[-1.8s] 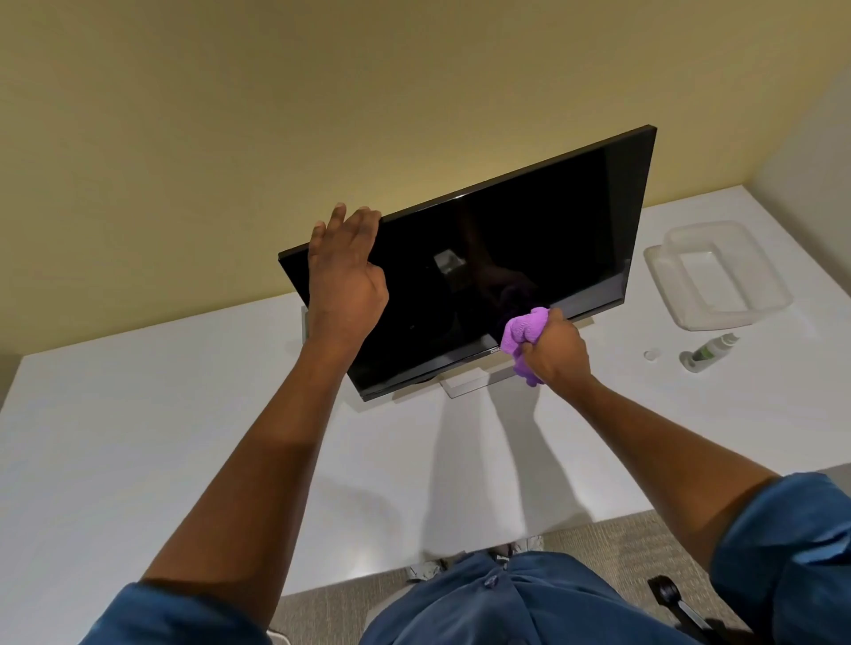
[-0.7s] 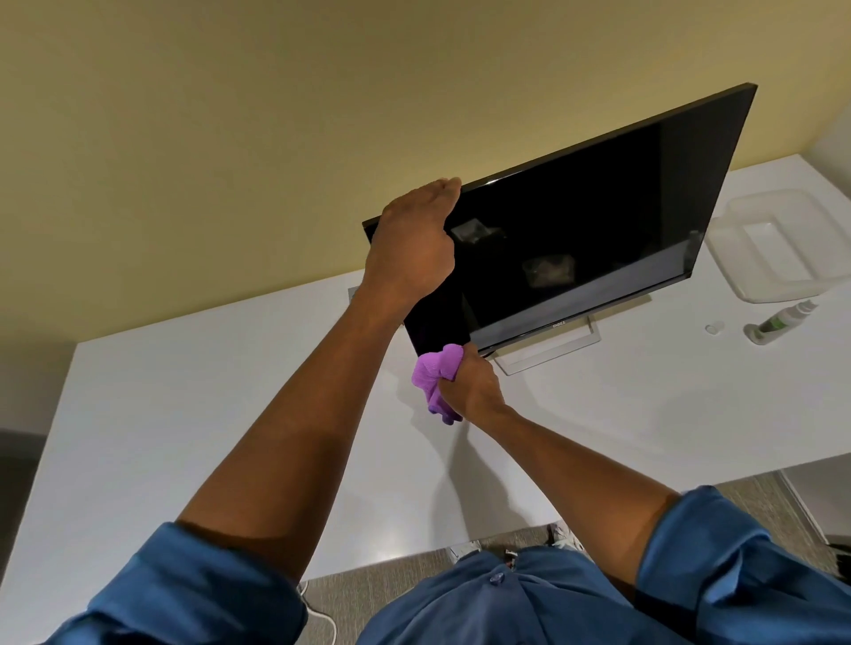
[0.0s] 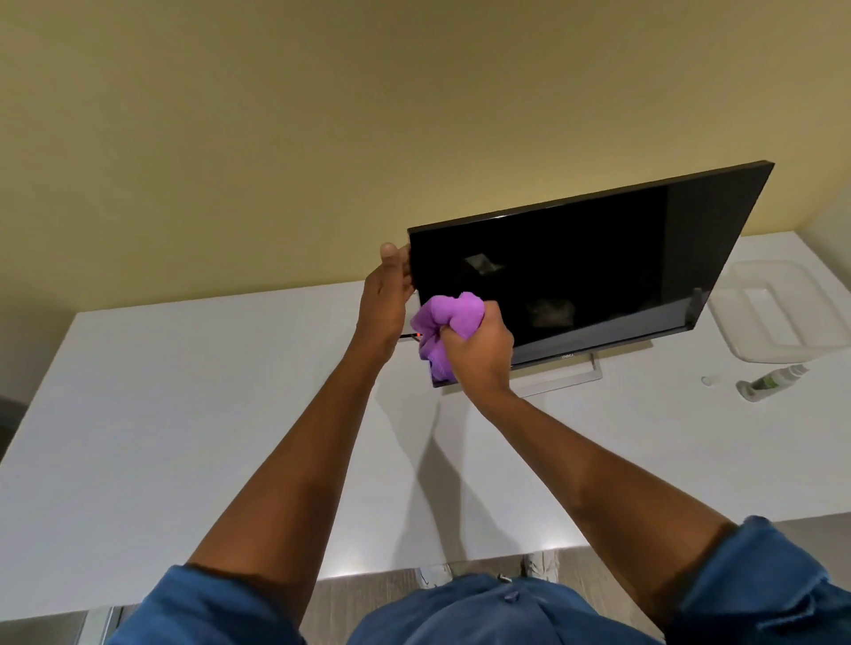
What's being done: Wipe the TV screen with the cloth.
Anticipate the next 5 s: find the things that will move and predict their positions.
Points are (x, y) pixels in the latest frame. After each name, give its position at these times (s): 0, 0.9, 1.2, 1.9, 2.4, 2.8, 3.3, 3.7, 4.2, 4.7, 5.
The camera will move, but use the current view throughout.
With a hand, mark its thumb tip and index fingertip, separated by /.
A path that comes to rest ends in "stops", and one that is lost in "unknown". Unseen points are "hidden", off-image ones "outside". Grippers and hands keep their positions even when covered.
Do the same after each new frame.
purple cloth: (445, 327) (438, 319) (442, 351) (462, 386) (512, 377) (564, 360) (573, 352) (506, 334) (509, 268) (674, 223) (549, 245)
left hand: (390, 243)/(427, 245) (389, 278)/(435, 278) (404, 316)/(448, 318) (442, 360)/(447, 359) (494, 392)/(454, 371) (505, 391)/(463, 371) (468, 381)/(435, 369) (442, 327)/(435, 319) (429, 232)/(410, 217) (457, 236)/(451, 224) (473, 245)/(485, 205)
right hand: (451, 327)/(452, 317) (434, 338)/(456, 311) (441, 368)/(454, 339) (478, 401)/(465, 372) (531, 395)/(517, 365) (584, 387)/(574, 349) (582, 373)/(588, 342) (518, 354)/(521, 320) (518, 300)/(534, 261) (659, 250)/(695, 213) (550, 276)/(574, 227)

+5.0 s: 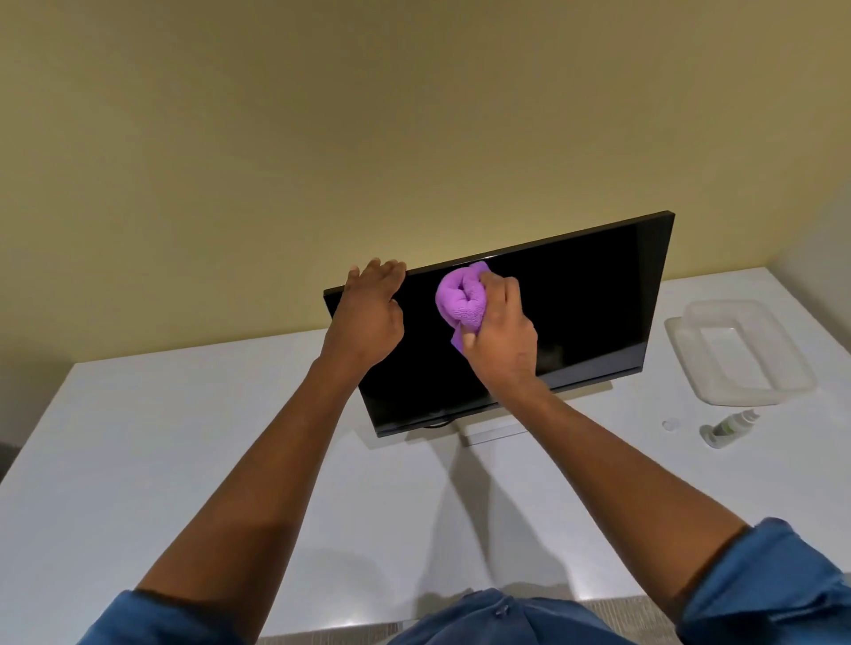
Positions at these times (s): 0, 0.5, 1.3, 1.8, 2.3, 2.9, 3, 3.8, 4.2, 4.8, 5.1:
purple cloth: (461, 299) (539, 259) (637, 305) (593, 375) (559, 342) (648, 299) (641, 315) (516, 394) (483, 406) (502, 445) (552, 449)
left hand: (384, 303)/(398, 265) (450, 292)/(454, 251) (512, 301)/(521, 243) (507, 293)/(527, 236) (500, 294)/(525, 236) (494, 287)/(524, 236) (495, 285)/(515, 239) (438, 323)/(441, 274) (469, 390)/(429, 362) (482, 426)/(468, 407) (545, 431)/(528, 415)
right hand: (466, 328)/(484, 282) (561, 281)/(572, 237) (645, 328)/(668, 316) (579, 381)/(591, 389) (556, 342)/(543, 336) (647, 305)/(652, 302) (646, 319)/(653, 318) (521, 399)/(531, 392) (479, 413)/(482, 396) (518, 430)/(518, 421) (583, 420)/(581, 410)

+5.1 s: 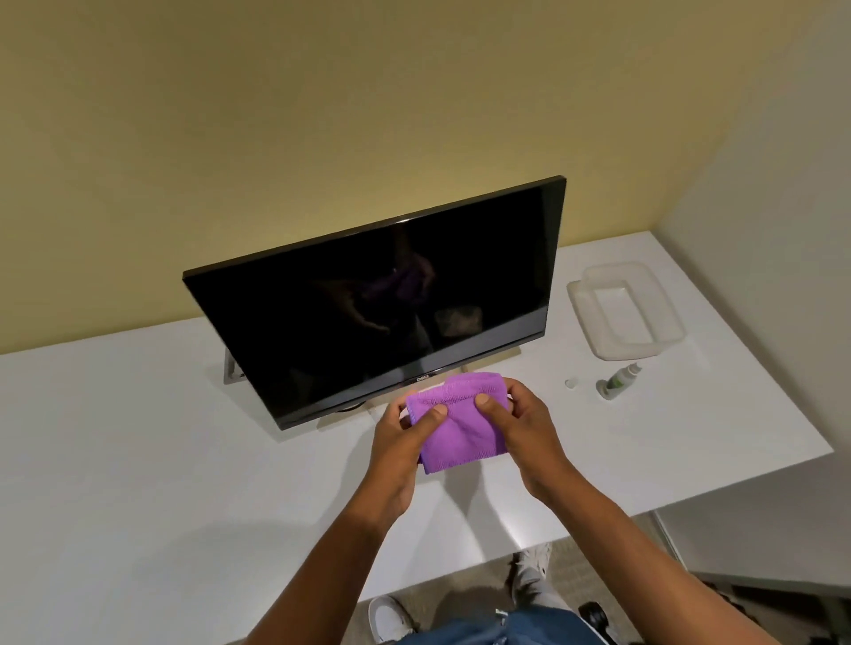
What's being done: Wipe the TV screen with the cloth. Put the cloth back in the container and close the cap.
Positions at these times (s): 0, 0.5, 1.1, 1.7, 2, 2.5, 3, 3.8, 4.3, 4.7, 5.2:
purple cloth: (460, 420) (611, 358) (629, 285) (613, 298) (613, 296) (623, 293) stops
small clear bottle cap: (570, 383) (570, 383) (570, 383) (570, 383) (570, 383) (570, 383) (570, 383) (570, 383) (570, 383) (576, 376) (605, 343)
left hand: (448, 405)/(435, 390) (609, 339)/(600, 339) (630, 268)/(615, 273) (614, 278)/(613, 284) (620, 278)/(610, 282) (643, 279)/(605, 266) (608, 307)/(607, 298) (580, 375)/(579, 359) (583, 375)/(589, 365) (594, 363)/(590, 356) (631, 332)/(627, 322)
right hand: (485, 390)/(484, 380) (651, 331)/(650, 323) (684, 262)/(678, 261) (634, 276)/(640, 275) (636, 277)/(641, 267) (661, 279)/(659, 272) (663, 305)/(656, 298) (625, 401)/(629, 375) (615, 390)/(607, 365) (617, 375)/(616, 366) (630, 370)/(632, 371)

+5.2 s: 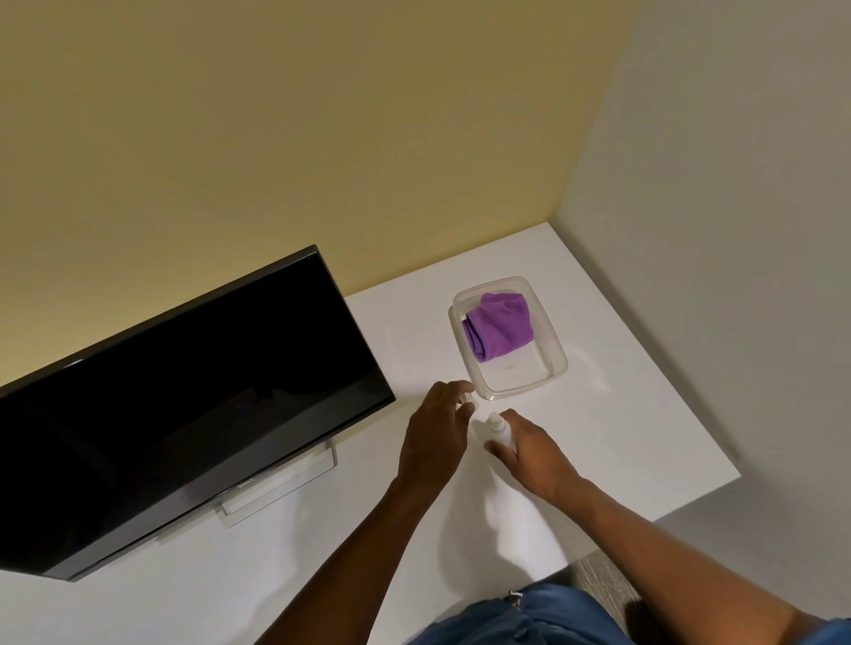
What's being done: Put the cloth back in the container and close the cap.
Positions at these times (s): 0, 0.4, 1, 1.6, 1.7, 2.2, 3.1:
small white spray bottle: (499, 431) (498, 424) (504, 396) (543, 346) (551, 337) (551, 347) (552, 348)
small clear bottle cap: (467, 398) (487, 401) (492, 377) (536, 328) (549, 322) (545, 341) (548, 346)
left hand: (472, 402)/(469, 388) (488, 407)/(485, 385) (508, 386)/(493, 345) (531, 350)/(517, 316) (529, 342)/(531, 320) (529, 362)/(540, 358) (525, 360)/(533, 364)
right hand: (485, 438)/(494, 433) (479, 432)/(483, 413) (482, 400)/(484, 386) (519, 355)/(525, 348) (526, 351)/(537, 339) (539, 353)/(545, 351) (541, 352)/(545, 341)

